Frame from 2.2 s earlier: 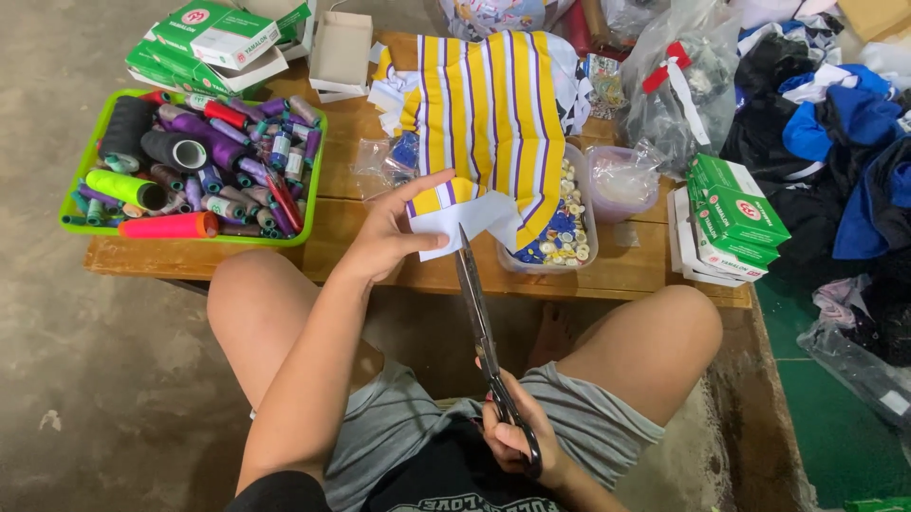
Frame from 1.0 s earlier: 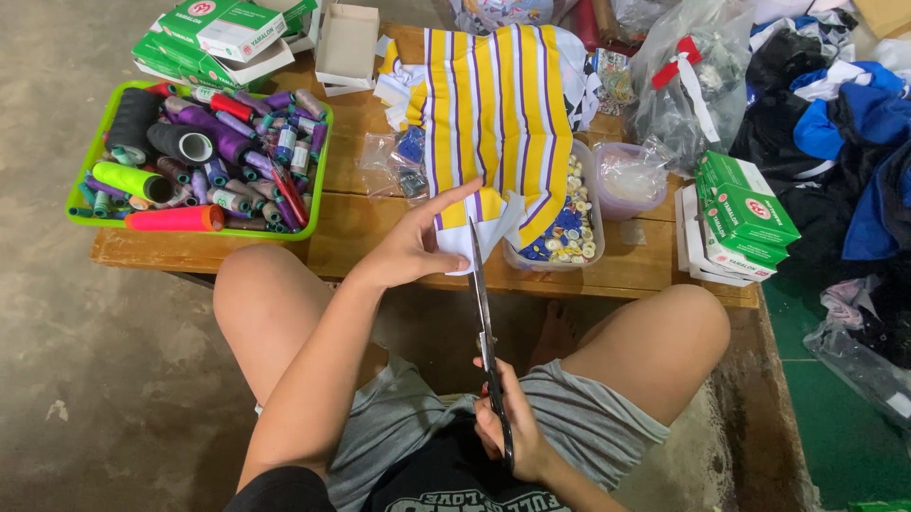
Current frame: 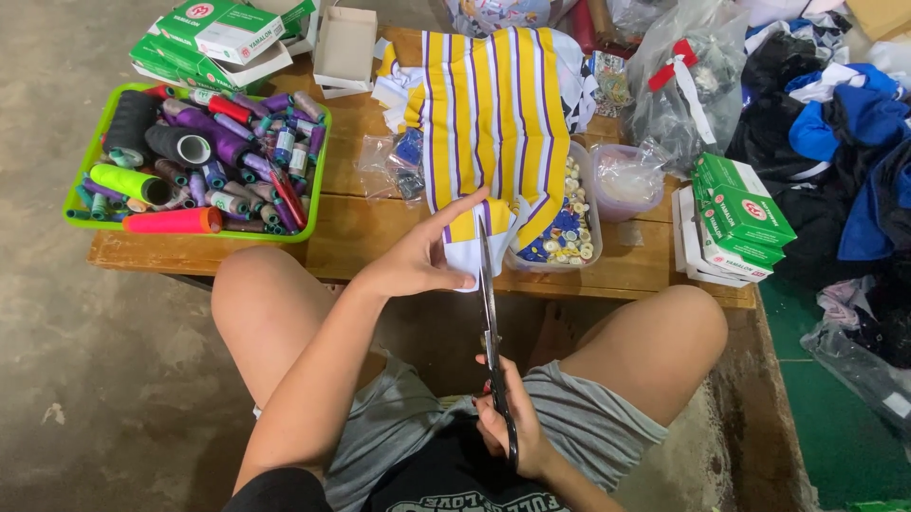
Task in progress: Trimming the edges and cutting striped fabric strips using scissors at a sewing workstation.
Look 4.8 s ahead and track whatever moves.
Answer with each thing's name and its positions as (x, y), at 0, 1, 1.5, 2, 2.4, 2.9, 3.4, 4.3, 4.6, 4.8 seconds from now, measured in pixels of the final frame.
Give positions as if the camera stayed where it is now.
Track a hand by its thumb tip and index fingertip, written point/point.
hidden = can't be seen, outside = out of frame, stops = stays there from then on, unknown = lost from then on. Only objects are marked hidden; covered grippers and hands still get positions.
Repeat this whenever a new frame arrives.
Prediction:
left hand: (476, 282)/(490, 196) (478, 282)/(490, 199) (474, 253)/(490, 212) (474, 272)/(489, 204) (480, 280)/(487, 192) (481, 282)/(488, 194) (480, 286)/(489, 198) (479, 294)/(489, 200) (480, 284)/(488, 196) (471, 242)/(483, 201)

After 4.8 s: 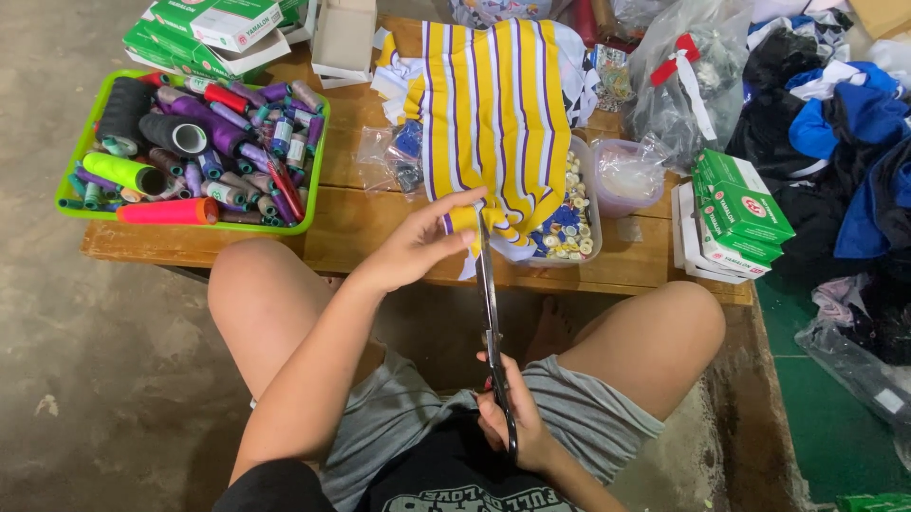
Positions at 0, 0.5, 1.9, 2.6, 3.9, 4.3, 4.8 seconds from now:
large black-handled scissors: (492, 340) (490, 341) (491, 321) (489, 321) (494, 327) (488, 332) (491, 318)
left hand: (472, 236)/(485, 195) (468, 233)/(472, 193) (479, 263)/(476, 176) (485, 266)/(480, 178) (481, 248)/(487, 191) (474, 247)/(484, 201) (485, 265)/(484, 181)
right hand: (480, 403)/(476, 356) (479, 403)/(475, 358) (483, 396)/(476, 332) (479, 391)/(474, 333) (475, 390)/(477, 342) (466, 402)/(468, 347) (480, 395)/(472, 337)

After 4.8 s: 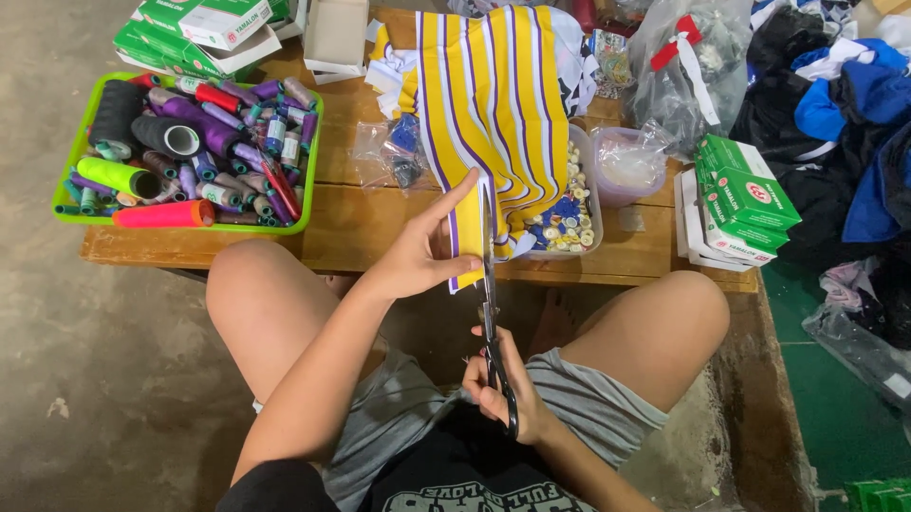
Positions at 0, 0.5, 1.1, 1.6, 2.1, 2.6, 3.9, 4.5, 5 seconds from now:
left hand: (482, 261)/(479, 175) (480, 261)/(470, 170) (482, 264)/(471, 170) (483, 264)/(471, 170) (483, 266)/(473, 169) (480, 268)/(470, 168) (476, 271)/(469, 172) (473, 235)/(468, 173) (462, 228)/(454, 166)
right hand: (480, 392)/(471, 334) (483, 388)/(475, 321) (479, 381)/(476, 325) (480, 395)/(474, 326) (478, 382)/(471, 336) (477, 387)/(473, 326) (479, 382)/(471, 336) (483, 381)/(493, 312) (500, 407)/(488, 322)

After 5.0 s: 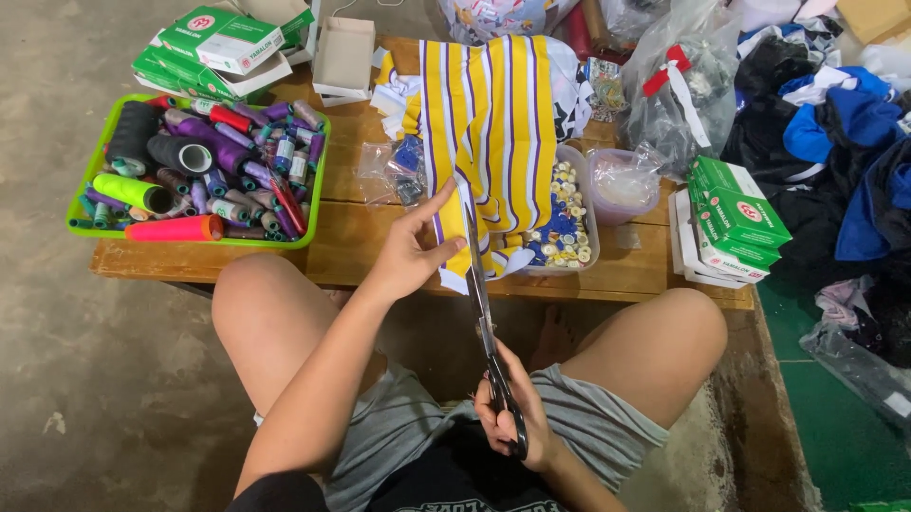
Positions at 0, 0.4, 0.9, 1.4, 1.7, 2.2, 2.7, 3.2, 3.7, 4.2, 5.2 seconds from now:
left hand: (463, 243)/(456, 184) (467, 256)/(461, 185) (469, 265)/(464, 185) (470, 269)/(465, 187) (472, 269)/(462, 184) (470, 271)/(464, 185) (470, 271)/(462, 184) (472, 272)/(463, 184) (471, 271)/(464, 185) (471, 271)/(463, 186) (455, 251)/(465, 203)
right hand: (499, 417)/(488, 335) (504, 405)/(489, 333) (501, 404)/(489, 330) (492, 400)/(489, 332) (489, 403)/(492, 333) (497, 406)/(492, 333) (493, 406)/(491, 334) (490, 404)/(492, 335) (488, 398)/(490, 333) (485, 393)/(491, 332) (497, 409)/(487, 346)

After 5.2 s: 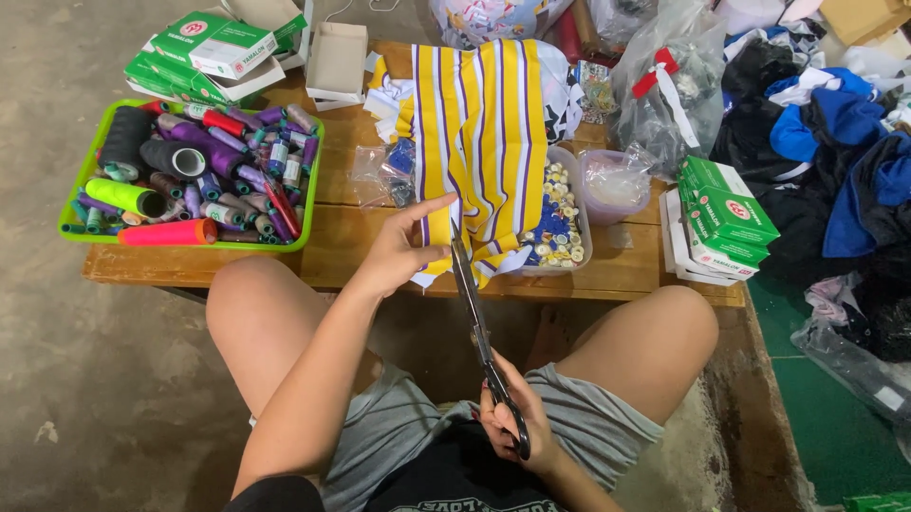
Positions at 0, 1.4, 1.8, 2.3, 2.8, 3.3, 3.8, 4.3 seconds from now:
left hand: (450, 251)/(458, 203) (425, 230)/(444, 230) (420, 218)/(437, 202) (402, 266)/(426, 270) (431, 233)/(444, 230) (432, 269)/(444, 266) (423, 283)/(425, 280) (438, 220)/(445, 203)
right hand: (493, 407)/(482, 346) (488, 407)/(478, 351) (492, 413)/(479, 356) (500, 406)/(486, 354) (502, 403)/(490, 352) (499, 402)/(487, 353) (499, 398)/(489, 352) (530, 411)/(490, 355)

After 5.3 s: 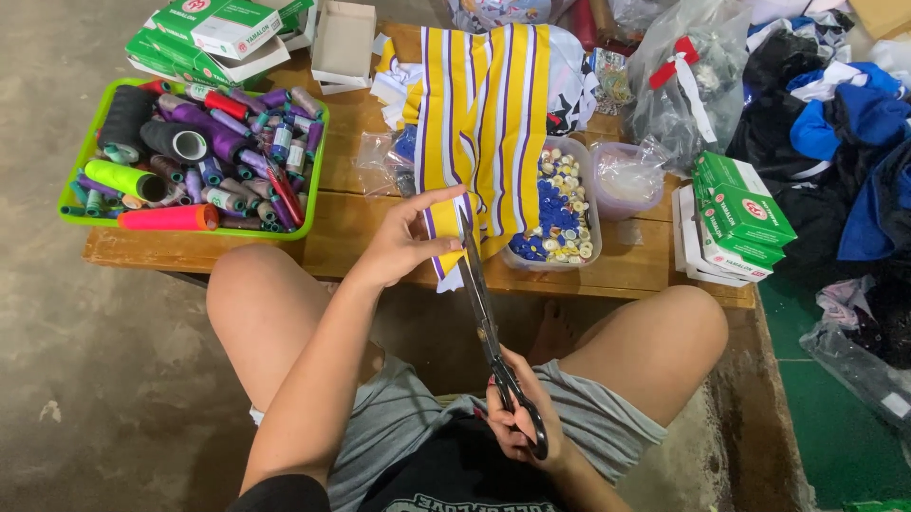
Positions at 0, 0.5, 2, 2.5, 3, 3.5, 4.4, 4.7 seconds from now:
large black-handled scissors: (488, 337) (482, 317) (484, 313) (484, 314) (487, 319) (483, 324) stops
left hand: (459, 244)/(463, 195) (463, 257)/(454, 179) (469, 266)/(461, 178) (470, 266)/(461, 178) (461, 232)/(465, 184) (456, 228)/(458, 187) (451, 226)/(448, 171) (448, 234)/(457, 201)
right hand: (493, 390)/(486, 340) (494, 391)/(483, 321) (491, 392)/(487, 326) (481, 388)/(487, 325) (487, 391)/(490, 328) (490, 399)/(487, 330) stops

